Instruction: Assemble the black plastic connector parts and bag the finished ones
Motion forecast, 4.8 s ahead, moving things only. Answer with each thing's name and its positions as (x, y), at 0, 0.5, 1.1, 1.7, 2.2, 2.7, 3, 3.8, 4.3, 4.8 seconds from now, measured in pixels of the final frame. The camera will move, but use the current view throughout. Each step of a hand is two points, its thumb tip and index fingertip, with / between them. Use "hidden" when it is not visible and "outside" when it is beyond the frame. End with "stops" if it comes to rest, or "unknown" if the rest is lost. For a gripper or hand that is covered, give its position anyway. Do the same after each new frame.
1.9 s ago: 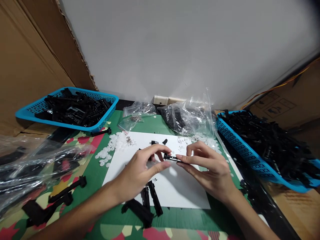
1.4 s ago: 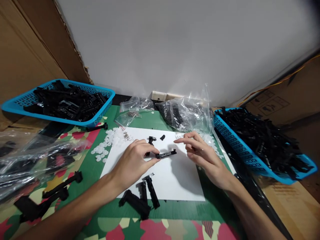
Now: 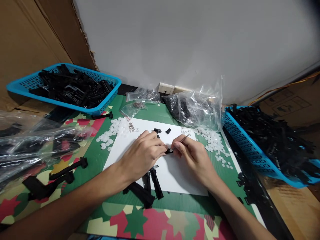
long black plastic connector: (167, 152) (168, 151) (167, 148) (169, 142) (274, 130) (308, 135) hidden hidden hidden hidden
long black plastic connector: (157, 184) (157, 184) (157, 184) (157, 184) (157, 184) (157, 184) (158, 184) (169, 150) (168, 138) (171, 128)
thin metal pick tool: (182, 140) (180, 141) (180, 142) hidden hidden hidden hidden (184, 151) (184, 150) (186, 153)
left hand: (165, 152)/(166, 153) (164, 150)/(164, 154) (162, 148)/(162, 153) (166, 142)/(168, 139) (167, 135)/(165, 118) (158, 177)/(166, 170) (153, 174)/(163, 171) (166, 155)/(163, 152) (164, 142)/(162, 142) (171, 137)/(163, 136)
right hand: (175, 141)/(174, 152) (173, 144)/(173, 154) (174, 144)/(170, 151) (205, 136)/(195, 142) (267, 121)/(262, 116) (298, 128)/(298, 127) (236, 123)/(234, 127) (189, 138)/(187, 143) (187, 137)/(184, 141) (180, 141)/(179, 147)

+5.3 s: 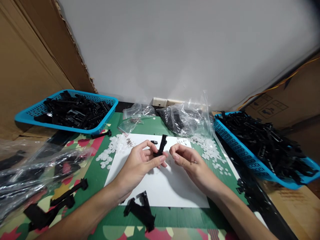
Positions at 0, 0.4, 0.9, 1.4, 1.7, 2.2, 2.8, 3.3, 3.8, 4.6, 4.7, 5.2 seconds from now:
long black plastic connector: (162, 147) (164, 149) (162, 148) (162, 150) (168, 151) (171, 151) (171, 154) (172, 155) (174, 165) (172, 162) (171, 163) (172, 165)
thin metal pick tool: (184, 168) (185, 173) (191, 175) (194, 171) (210, 176) (215, 185) (208, 195) (204, 175) (200, 171) (194, 167) (193, 167) (183, 160)
left hand: (168, 155)/(156, 153) (169, 156)/(161, 151) (168, 155)/(160, 149) (168, 156)/(161, 150) (173, 161)/(177, 157) (173, 166)/(177, 154) (173, 168)/(176, 155) (174, 167)/(178, 169) (169, 156)/(178, 164) (166, 167)/(166, 154) (164, 166)/(165, 161) (162, 166)/(165, 164)
right hand: (173, 154)/(175, 160) (169, 157)/(169, 163) (170, 161)/(167, 160) (169, 158)/(168, 161) (176, 161)/(174, 158) (176, 166)/(171, 163) (180, 168)/(171, 166) (172, 166)/(178, 168) (179, 166)/(177, 150) (180, 163)/(181, 164) (179, 164)/(181, 166) (178, 156)/(172, 161)

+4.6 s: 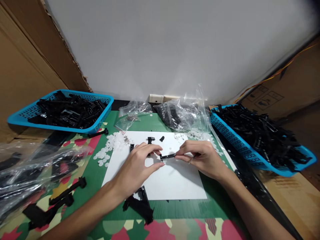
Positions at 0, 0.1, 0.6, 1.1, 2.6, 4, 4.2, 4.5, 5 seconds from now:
long black plastic connector: (168, 157) (167, 158) (169, 160) (163, 161) (163, 160) hidden hidden hidden hidden
thin metal pick tool: (190, 160) (190, 160) (180, 154) (170, 148) (171, 153) hidden hidden hidden hidden
left hand: (163, 162)/(163, 150) (161, 161)/(162, 156) (159, 161)/(163, 159) (161, 163)/(162, 164) (160, 162)/(163, 165) (154, 149)/(155, 151) (153, 152)/(154, 153) (147, 172)/(149, 168) (128, 194)/(122, 188)
right hand: (177, 157)/(177, 158) (176, 158)/(178, 160) (173, 150)/(169, 156) (167, 150)/(167, 159) (167, 155)/(164, 162) unknown

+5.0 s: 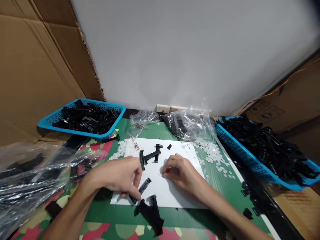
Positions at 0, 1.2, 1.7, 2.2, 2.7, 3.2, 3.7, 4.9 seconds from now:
long black plastic connector: (142, 189) (171, 162) (169, 161) (161, 154) (157, 147) (162, 152) (167, 156) (169, 161)
thin metal pick tool: hidden hidden (198, 176) (190, 171) hidden hidden hidden hidden
left hand: (140, 198)/(134, 193) (177, 166)/(175, 168) (176, 163)/(173, 170) (166, 149)/(170, 158) (162, 151)/(164, 147) (171, 156)/(168, 157) (174, 162)/(173, 158) (175, 167)/(173, 157)
right hand: (164, 173)/(163, 175) (179, 169)/(180, 169) (181, 166)/(174, 166) (178, 167)/(174, 171) (179, 158)/(176, 161) (175, 167)/(175, 168) (175, 165)/(173, 162) (174, 169)/(178, 169)

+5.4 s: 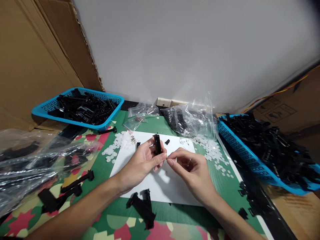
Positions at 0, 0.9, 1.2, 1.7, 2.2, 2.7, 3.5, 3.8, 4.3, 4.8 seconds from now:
long black plastic connector: (158, 147) (164, 154) (166, 159) (165, 160) (165, 159) (166, 166) (169, 163) (171, 165) (166, 167) (166, 166)
thin metal pick tool: hidden hidden hidden hidden hidden hidden hidden (182, 156) (172, 154) (170, 155)
left hand: (169, 152)/(165, 149) (167, 149)/(170, 155) (168, 154)/(168, 161) (168, 156)/(167, 162) (168, 153)/(166, 164) (170, 155)/(171, 172) (163, 163)/(165, 162) (164, 165)/(163, 168) (163, 166)/(163, 169) (161, 164)/(162, 171)
right hand: (168, 159)/(167, 162) (177, 166)/(170, 166) (174, 170)/(166, 171) (174, 175)/(164, 174) (176, 167)/(170, 158) (179, 169)/(170, 168) (174, 158)/(167, 161) (179, 149)/(172, 161) (167, 150)/(169, 165) (165, 152)/(170, 166)

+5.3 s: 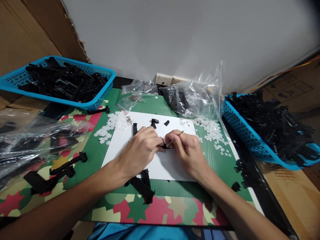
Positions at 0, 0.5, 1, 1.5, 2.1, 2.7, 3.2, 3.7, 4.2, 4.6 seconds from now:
long black plastic connector: (166, 147) (165, 147) (174, 137) (274, 117) hidden hidden hidden hidden hidden hidden
long black plastic connector: hidden hidden hidden hidden (145, 130) (149, 132) (166, 142) (172, 134) (174, 130) (170, 127)
thin metal pick tool: (176, 137) (176, 138) hidden hidden hidden hidden hidden hidden (203, 138) hidden
left hand: (160, 143)/(162, 150) (157, 142)/(163, 147) (162, 140)/(165, 136) (164, 139)/(169, 135) (151, 127)/(154, 127) (155, 127)/(148, 130) (163, 142)/(165, 142) (168, 144)/(175, 133) (165, 135)/(169, 131) (161, 130)/(165, 128)
right hand: (170, 134)/(169, 147) (169, 136)/(168, 148) (199, 124)/(189, 130) (258, 108)/(257, 106) (279, 100)/(273, 103) (171, 138)/(167, 138) (173, 138)/(171, 141) (182, 133)/(181, 134) (189, 132)/(185, 131) (193, 126)/(190, 127)

